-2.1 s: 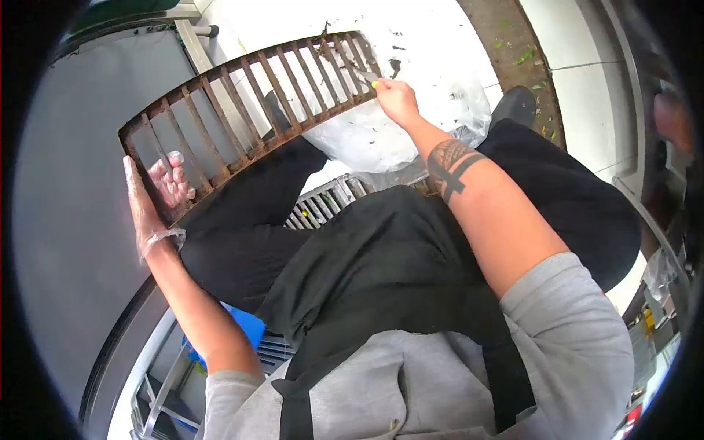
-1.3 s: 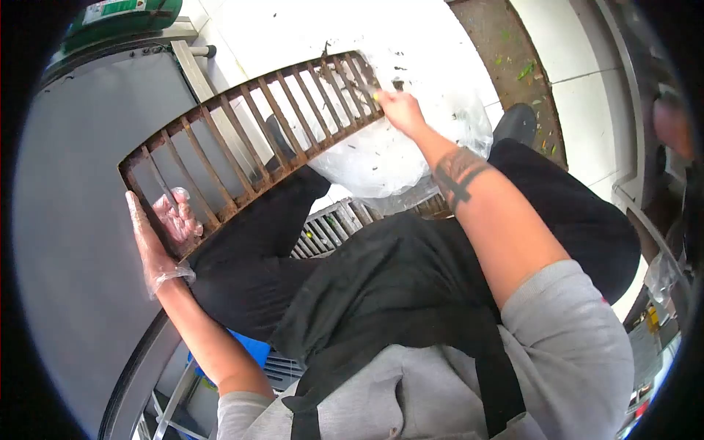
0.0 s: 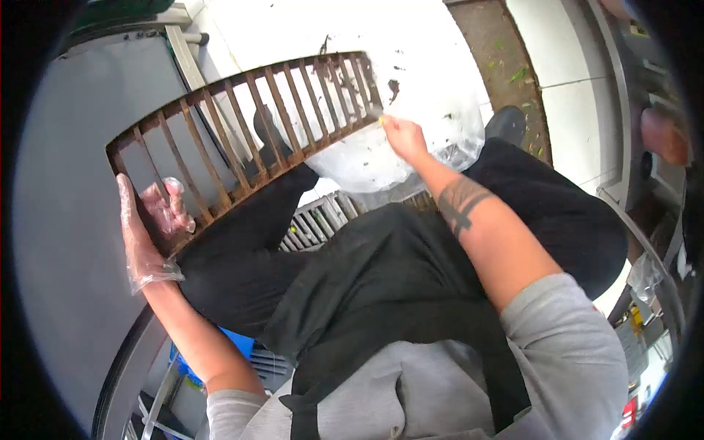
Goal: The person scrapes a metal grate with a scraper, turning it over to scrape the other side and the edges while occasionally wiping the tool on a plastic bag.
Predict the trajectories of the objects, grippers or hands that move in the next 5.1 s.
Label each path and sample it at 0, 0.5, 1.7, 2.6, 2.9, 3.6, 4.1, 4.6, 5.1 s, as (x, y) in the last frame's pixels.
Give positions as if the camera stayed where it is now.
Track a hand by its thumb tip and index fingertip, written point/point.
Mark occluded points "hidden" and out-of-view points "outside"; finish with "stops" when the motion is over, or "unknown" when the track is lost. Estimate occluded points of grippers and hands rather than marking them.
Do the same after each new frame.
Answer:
rusty metal grate: (256, 119) (253, 122) (243, 141) (248, 136) (254, 135) (253, 135) (255, 136) (245, 168) (238, 142)
yellow-handled scraper: (380, 117) (364, 65) (382, 122) (374, 87) (376, 88) (380, 89) (364, 77) (383, 103) (358, 84)
left hand: (124, 173)/(175, 191) (134, 166)/(172, 189) (112, 185)/(170, 192) (125, 183)/(171, 202) (129, 186)/(172, 198) (135, 181)/(178, 204) (129, 184)/(173, 201) (109, 229)/(180, 200) (107, 207)/(167, 185)
right hand: (381, 110)/(385, 117) (365, 65)/(369, 73) (384, 127)/(385, 115) (377, 98)/(379, 88) (377, 96)/(379, 88) (380, 96)/(382, 86) (365, 67)/(366, 67) (379, 112)/(382, 112) (363, 93)/(363, 85)

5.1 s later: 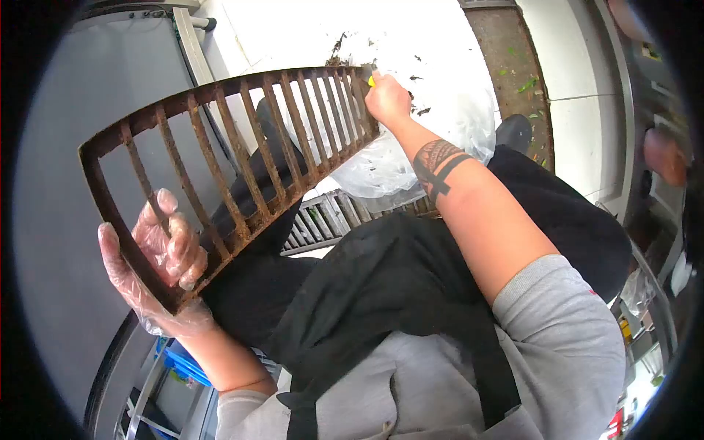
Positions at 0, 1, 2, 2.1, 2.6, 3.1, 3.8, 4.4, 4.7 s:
rusty metal grate: (249, 147) (252, 141) (250, 146) (250, 147) (240, 149) (249, 145) (260, 112) stops
yellow-handled scraper: (371, 79) (362, 66) (359, 70) (358, 69) (350, 64) (357, 61) (380, 99) (375, 82) (379, 83)
left hand: (104, 223)/(170, 196) (110, 222)/(169, 193) (111, 221)/(166, 194) (112, 222)/(167, 192) (111, 222)/(165, 190) (110, 219)/(162, 189) (94, 174)/(126, 135) (94, 173)/(117, 140) (98, 175)/(116, 143)
right hand: (376, 89)/(376, 80) (356, 73)/(357, 71) (361, 78)/(363, 63) (362, 74)/(361, 62) (351, 70)/(355, 56) (364, 69)/(364, 55) (390, 99)/(386, 95) (383, 92)/(382, 84) (384, 90)/(380, 75)

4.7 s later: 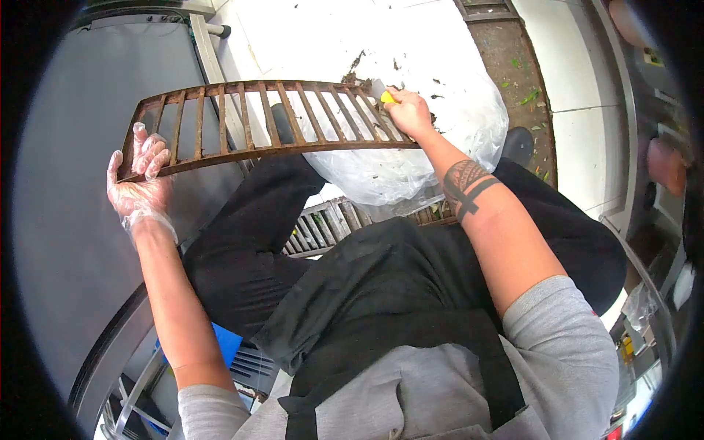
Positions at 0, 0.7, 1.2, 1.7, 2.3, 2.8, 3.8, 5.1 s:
rusty metal grate: (271, 115) (277, 116) (280, 116) (289, 115) (286, 116) (281, 116) (271, 117) (275, 119)
right hand: (389, 102)/(387, 88) (402, 97)/(390, 86) (404, 95)/(386, 84) (401, 92)/(385, 82) (390, 96)/(385, 86) (384, 93)/(378, 86) (382, 88)/(378, 80) (379, 90)/(378, 80)

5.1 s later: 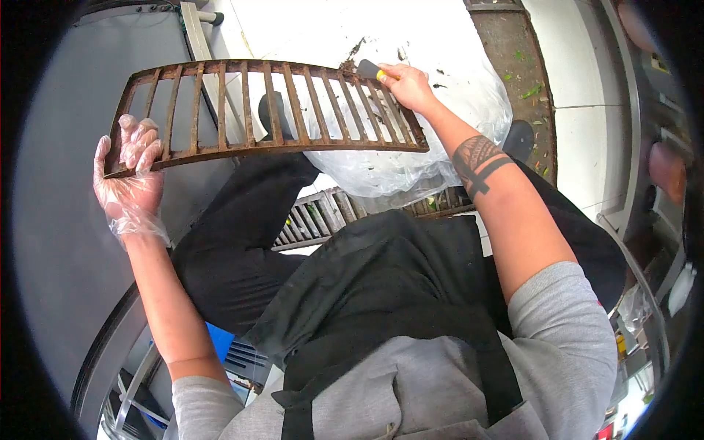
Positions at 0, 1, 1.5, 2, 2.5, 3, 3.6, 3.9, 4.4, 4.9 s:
rusty metal grate: (271, 106) (275, 107) (276, 107) (281, 106) (273, 106) (260, 115) (265, 111) (261, 111) (249, 112) (254, 113)
yellow-handled scraper: (377, 74) (367, 74) (359, 75) (358, 76) (362, 79) (423, 59) (365, 88) (369, 84) (358, 88) (364, 86)
right hand: (379, 76)/(378, 66) (380, 81)/(372, 71) (379, 81)/(365, 72) (367, 79)/(359, 70) (363, 83)/(362, 74) (423, 74)/(425, 62) (374, 89)/(372, 91) (380, 91)/(376, 83) (371, 94)/(369, 90) (370, 92)/(363, 83)

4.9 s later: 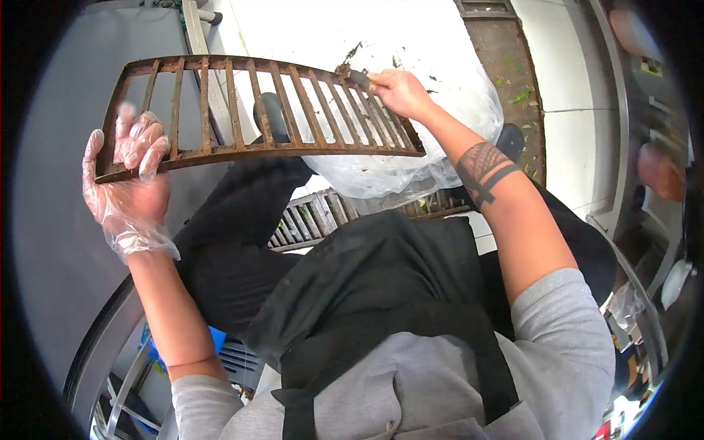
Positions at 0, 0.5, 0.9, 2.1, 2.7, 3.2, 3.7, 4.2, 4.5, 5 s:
rusty metal grate: (265, 106) (266, 106) (266, 109) (256, 108) (251, 109) (249, 113) (241, 116) (233, 118) (245, 122) (246, 122)
yellow-handled scraper: (367, 82) (366, 81) (362, 75) (354, 78) (351, 103) (349, 124) (342, 149) (347, 104) (344, 110) (343, 148)
left hand: (103, 131)/(128, 107) (105, 132)/(125, 115) (107, 132)/(128, 123) (96, 142)/(125, 131) (95, 143)/(122, 131) (89, 148)/(118, 133) (86, 150)/(115, 141) (86, 153)/(116, 141) (91, 152)/(114, 147) (82, 163)/(109, 149)
right hand: (374, 89)/(367, 79) (374, 83)/(370, 76) (377, 76)/(365, 73) (374, 73)/(363, 79) (366, 102)/(351, 106) (368, 123)/(350, 124) (360, 147)/(343, 148) (366, 103)/(346, 104) (364, 108)/(347, 109) (360, 148)/(346, 152)

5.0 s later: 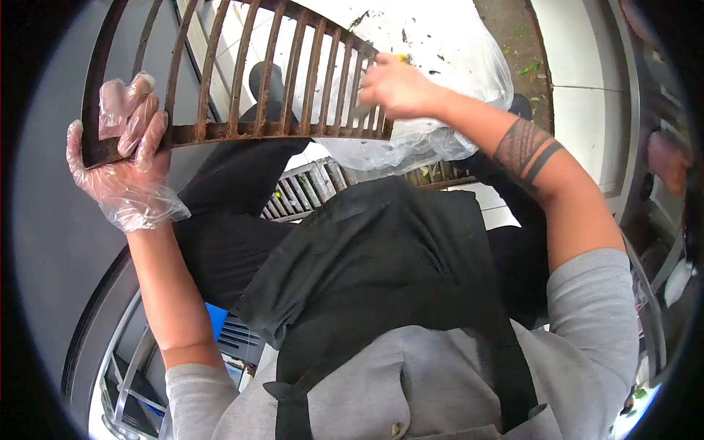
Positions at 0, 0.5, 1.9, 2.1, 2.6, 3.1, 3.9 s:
rusty metal grate: (266, 68) (261, 71) (275, 82) (274, 80) (285, 81) (285, 70) (287, 72)
yellow-handled scraper: (368, 100) (359, 111) (368, 88) (369, 95) (371, 88) (373, 99) (370, 122)
right hand: (387, 101)/(371, 104) (383, 109)/(355, 110) (382, 83)/(373, 86) (386, 93)/(378, 97) (389, 86)/(379, 87) (388, 105)/(379, 107) (386, 117)/(379, 120)

